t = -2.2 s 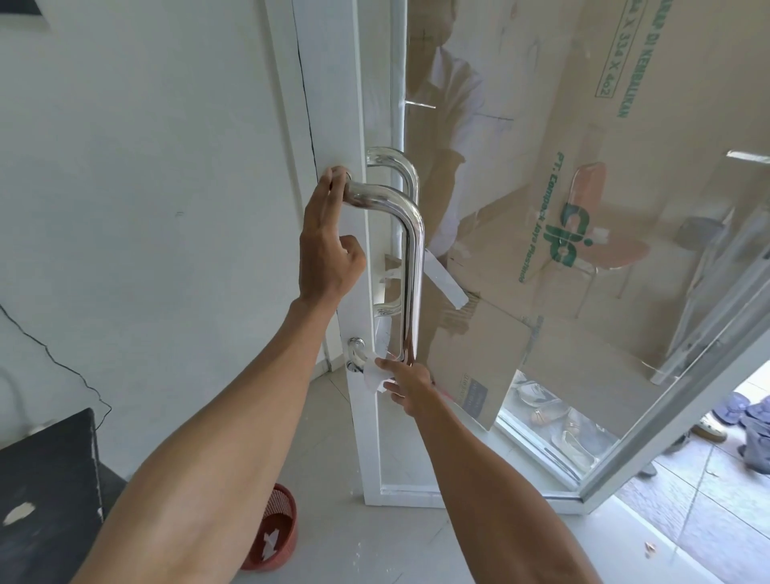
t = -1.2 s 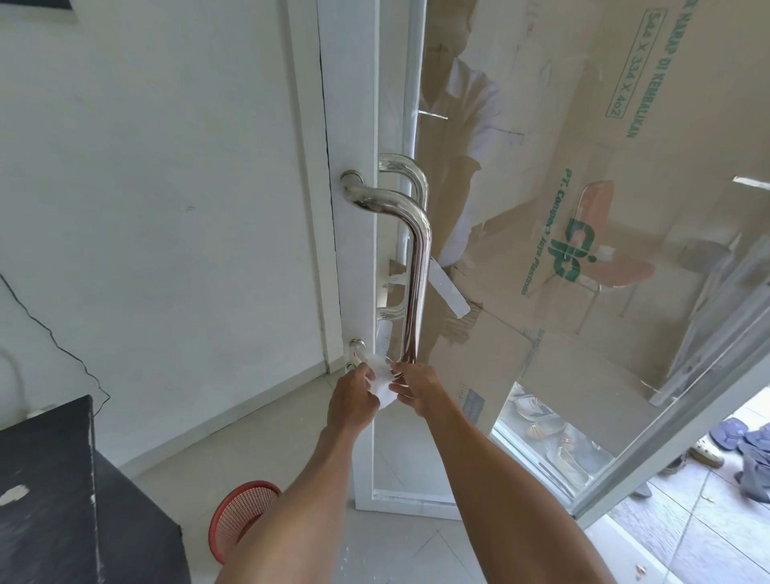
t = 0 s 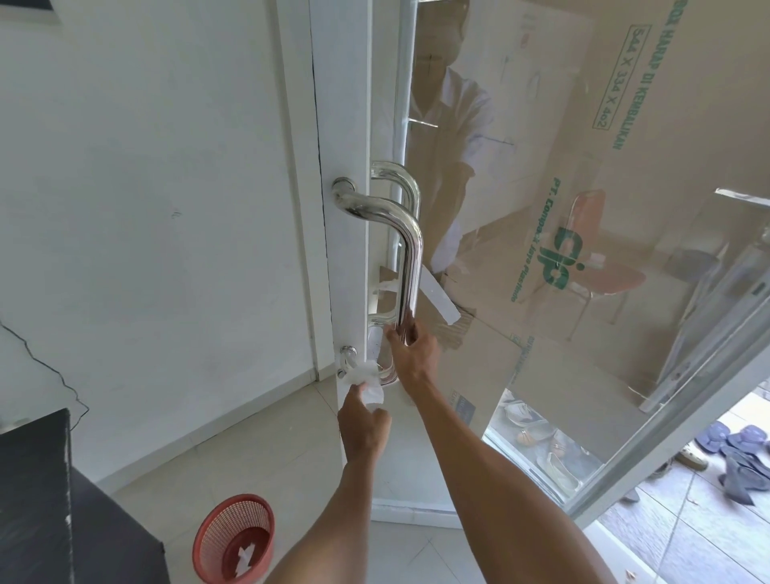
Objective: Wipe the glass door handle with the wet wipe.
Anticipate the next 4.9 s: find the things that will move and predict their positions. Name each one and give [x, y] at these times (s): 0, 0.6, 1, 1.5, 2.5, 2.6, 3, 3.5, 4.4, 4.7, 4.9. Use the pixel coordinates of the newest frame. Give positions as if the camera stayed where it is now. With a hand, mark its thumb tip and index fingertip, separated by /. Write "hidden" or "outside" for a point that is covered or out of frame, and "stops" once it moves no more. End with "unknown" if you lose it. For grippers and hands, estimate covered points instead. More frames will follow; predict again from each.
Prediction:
white wet wipe: [367, 383] [348, 381] [353, 368] [350, 371] [348, 347] [349, 347] [349, 346] [350, 347] [377, 382] [346, 375] [379, 382]
left hand: [375, 415]/[369, 388] [358, 411]/[351, 359] [368, 411]/[370, 361] [363, 409]/[357, 360] [353, 388]/[351, 345] [356, 385]/[351, 343] [361, 390]/[351, 346] [363, 392]/[352, 349] [370, 378]/[368, 368] [345, 368]/[338, 367] [371, 372]/[371, 367]
right hand: [387, 327]/[397, 340] [389, 327]/[398, 336] [388, 327]/[400, 331] [388, 326]/[398, 329] [389, 324]/[398, 329] stops

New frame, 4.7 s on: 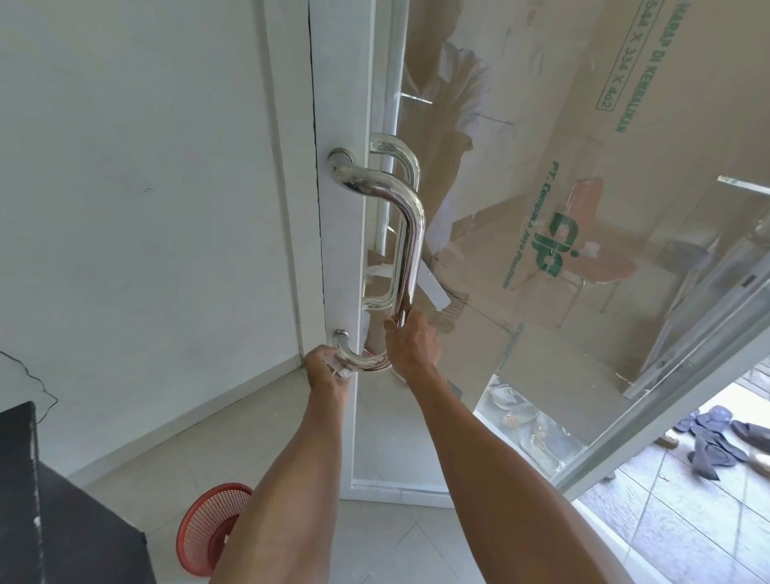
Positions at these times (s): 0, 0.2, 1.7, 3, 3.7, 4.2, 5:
white wet wipe: [340, 367] [375, 374] [382, 355] [356, 362] [391, 359] [409, 299] [409, 284]
left hand: [338, 359]/[331, 359] [366, 364]/[367, 359] [369, 378]/[384, 354] [350, 357]/[355, 355] [409, 348]/[405, 338] [427, 299]/[413, 290] [395, 280]/[410, 277]
right hand: [388, 314]/[402, 314] [388, 315]/[400, 314] [389, 313]/[405, 310] [389, 316]/[404, 315] [400, 318]/[418, 314] [401, 313]/[417, 304] [420, 281]/[432, 278]

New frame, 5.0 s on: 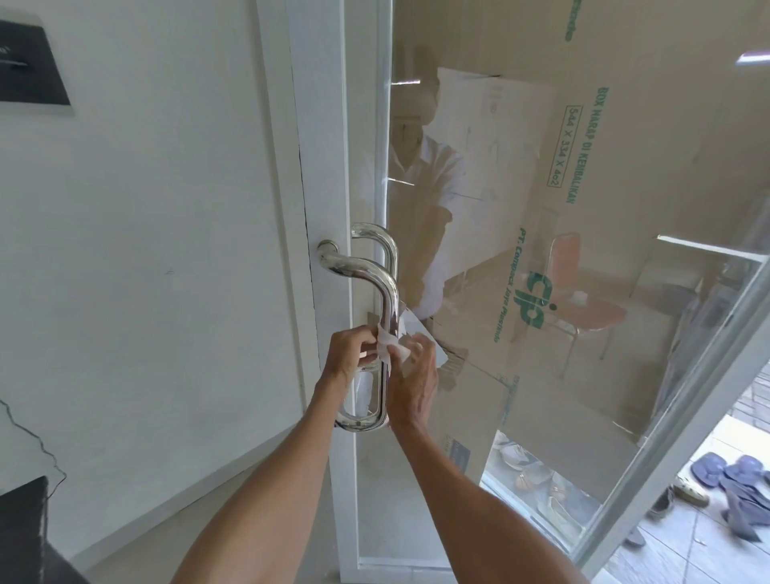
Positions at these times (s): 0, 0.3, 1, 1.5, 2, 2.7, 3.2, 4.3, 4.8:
white wet wipe: [387, 344] [385, 350] [388, 368] [385, 418] [376, 427] [387, 380] [389, 312] hidden [331, 265]
left hand: [376, 342]/[389, 338] [379, 357]/[391, 353] [378, 380]/[396, 378] [374, 420]/[380, 422] [364, 428]/[353, 428] [387, 387]/[392, 379] [375, 335]/[390, 308] [368, 285]/[365, 291] [352, 274]/[354, 271]
right hand: [394, 342]/[407, 338] [399, 352]/[399, 350] [384, 365]/[389, 371] [378, 420]/[387, 433] [365, 429]/[365, 440] [382, 381]/[387, 395] [381, 312]/[392, 330] [321, 251]/[344, 268] [327, 257]/[344, 267]

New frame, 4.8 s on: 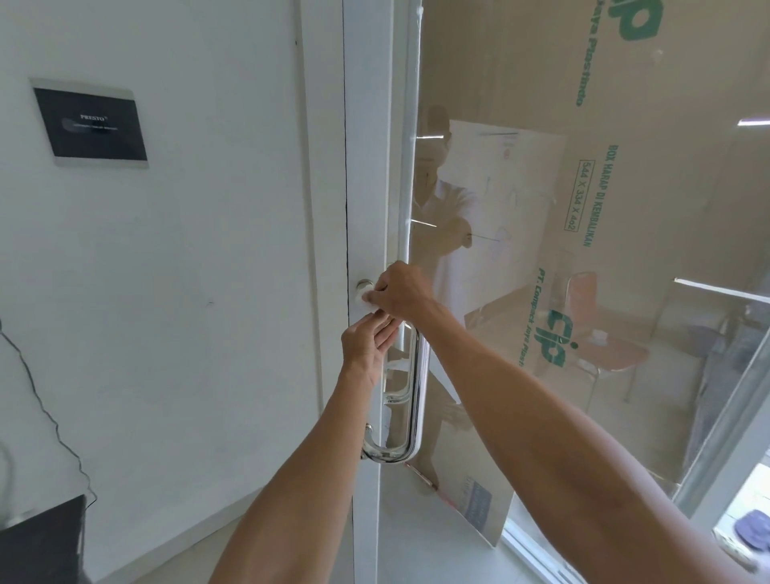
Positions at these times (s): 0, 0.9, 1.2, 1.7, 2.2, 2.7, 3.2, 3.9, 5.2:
white wet wipe: [372, 301] hidden hidden [387, 304] [379, 302] [386, 302] hidden hidden hidden
left hand: [390, 310]/[392, 307] [393, 330]/[390, 321] [378, 390]/[381, 370] [354, 344]/[348, 311] [360, 341]/[363, 311] [370, 342]/[370, 306] [368, 318]/[376, 285] stops
right hand: [368, 295]/[383, 303] [373, 304]/[374, 297] [363, 303]/[377, 303] [389, 310]/[403, 305] [398, 306]/[393, 309] [396, 308]/[396, 307] [409, 322]/[413, 330] [407, 347]/[413, 352] [401, 419]/[413, 412]

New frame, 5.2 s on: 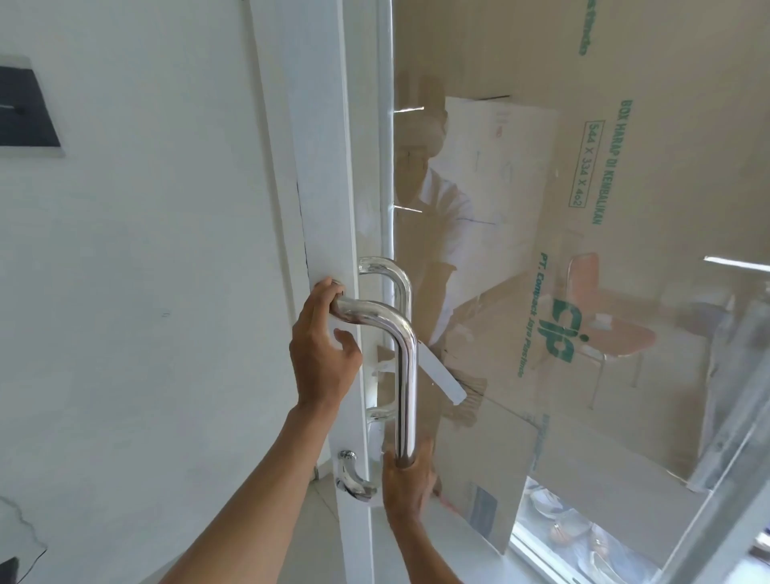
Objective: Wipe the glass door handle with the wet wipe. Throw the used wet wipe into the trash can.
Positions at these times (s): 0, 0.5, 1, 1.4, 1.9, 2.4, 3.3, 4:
white wet wipe: hidden [343, 528] [313, 564] [227, 540] [89, 489] [63, 526] outside outside
left hand: [338, 338]/[337, 288] [331, 345]/[336, 290] [310, 358]/[302, 288] [174, 438]/[191, 388] [50, 524]/[69, 485] [50, 546]/[55, 543] outside outside
right hand: [388, 452]/[403, 442] [345, 479]/[355, 482] [302, 547]/[304, 545] [221, 534]/[224, 518] [89, 492]/[113, 448] [55, 518]/[61, 523] outside outside

